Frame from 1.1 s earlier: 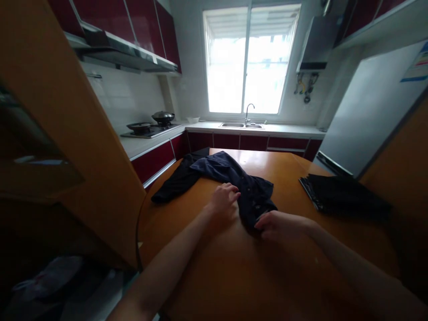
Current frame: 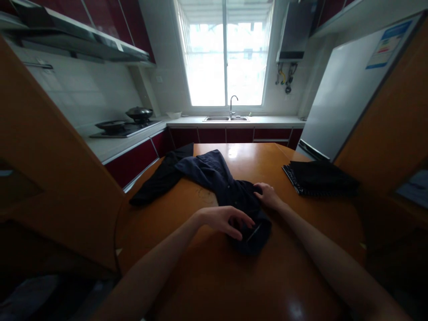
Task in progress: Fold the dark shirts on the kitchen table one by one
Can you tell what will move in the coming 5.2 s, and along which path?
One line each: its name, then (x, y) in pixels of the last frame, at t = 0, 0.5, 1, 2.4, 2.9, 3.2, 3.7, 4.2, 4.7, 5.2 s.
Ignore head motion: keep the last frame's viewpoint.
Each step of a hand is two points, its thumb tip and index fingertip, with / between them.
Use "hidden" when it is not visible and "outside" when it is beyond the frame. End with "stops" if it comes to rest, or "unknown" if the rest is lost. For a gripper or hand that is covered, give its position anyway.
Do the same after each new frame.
navy button-up shirt: (227, 190) (248, 181) (248, 179) (243, 177) (251, 178) (254, 177) (250, 174) (233, 198) stops
left hand: (242, 238)/(256, 225) (232, 199)/(234, 199) (252, 215)/(256, 212) (245, 204)/(249, 202) (260, 218)/(251, 189) (263, 217)/(256, 201) (223, 165)/(227, 161) (184, 220)/(187, 215) (208, 198)/(209, 194) (178, 192)/(180, 191)
right hand: (255, 192)/(252, 186) (282, 180)/(279, 178) (282, 182)/(279, 177) (265, 180)/(261, 175) unknown

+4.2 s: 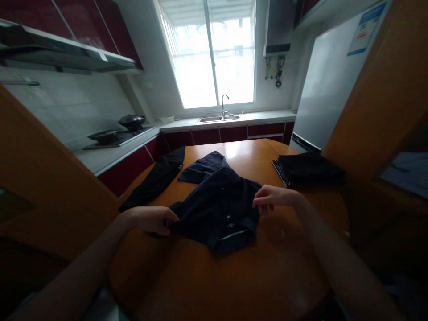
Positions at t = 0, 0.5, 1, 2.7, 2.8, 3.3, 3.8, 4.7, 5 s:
navy button-up shirt: (217, 198) (219, 199) (220, 200) (221, 207) (221, 207) (213, 206) (223, 195) (226, 191) (225, 189)
left hand: (169, 223)/(172, 218) (196, 199)/(198, 195) (166, 196)/(169, 195) (191, 173)/(189, 171) (190, 172)/(189, 168) (179, 156)/(181, 152) (186, 146)/(187, 144) (192, 180)/(193, 176) (174, 202)/(179, 195)
right hand: (252, 202)/(256, 209) (253, 186)/(250, 184) (283, 169)/(278, 169) (241, 166)/(241, 165) (239, 164)/(240, 164) (224, 164)/(223, 156) (239, 142)/(241, 142) unknown

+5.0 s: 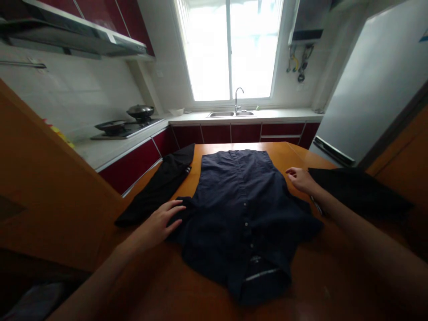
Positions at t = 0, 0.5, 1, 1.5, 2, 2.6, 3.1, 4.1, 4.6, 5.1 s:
navy button-up shirt: (242, 207) (242, 209) (238, 216) (241, 219) (251, 246) (244, 246) (248, 254) (245, 233) stops
left hand: (180, 221)/(187, 210) (175, 233)/(184, 233) (167, 253)/(184, 238) (210, 282)/(217, 283) (187, 268)/(193, 267) (144, 259)/(157, 245) (218, 241)/(223, 226) (225, 177)/(224, 170) (233, 170)/(234, 164) (227, 165)/(227, 160)
right hand: (288, 177)/(285, 175) (311, 229)/(303, 221) (330, 237)/(322, 228) (345, 238)/(335, 233) (361, 261)/(340, 246) (328, 275)/(311, 261) (316, 254)/(305, 246) (254, 177)/(255, 170) (236, 174)/(235, 167) (232, 172)/(231, 165)

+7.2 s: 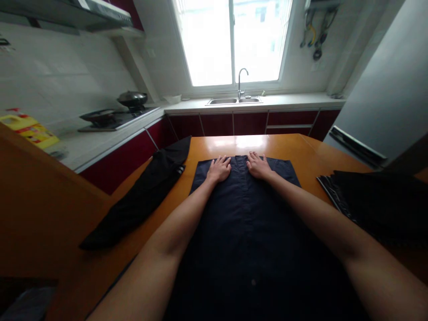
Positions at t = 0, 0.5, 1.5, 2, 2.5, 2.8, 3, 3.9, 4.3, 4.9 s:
navy button-up shirt: (250, 250) (249, 248) (251, 249) (254, 267) (249, 254) (252, 258) (252, 258) (254, 262) (253, 258) (254, 273)
left hand: (231, 164)/(231, 158) (235, 179)/(239, 167) (252, 183)/(249, 171) (251, 197)/(250, 183) (221, 265)/(222, 237) (224, 272)/(225, 242) (223, 273)/(225, 243) unknown
right hand: (247, 162)/(247, 155) (242, 172)/(237, 165) (271, 170)/(271, 161) (259, 206)/(255, 187) (387, 272)/(390, 266) outside/(418, 280) unknown

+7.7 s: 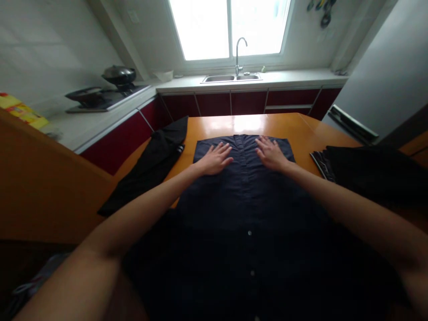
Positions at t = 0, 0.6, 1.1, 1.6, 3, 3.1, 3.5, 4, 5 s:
navy button-up shirt: (249, 223) (256, 258) (256, 258) (256, 258) (256, 258) (253, 247) (251, 226) (252, 239) (250, 222)
left hand: (232, 159)/(232, 149) (215, 263)/(221, 228) outside outside outside/(189, 302) (142, 287)/(145, 259) (139, 252)/(128, 255) (149, 236)/(148, 223) (183, 212)/(178, 215)
right hand: (257, 150)/(256, 141) (275, 243)/(265, 215) outside outside outside outside outside outside (214, 249)/(207, 245)

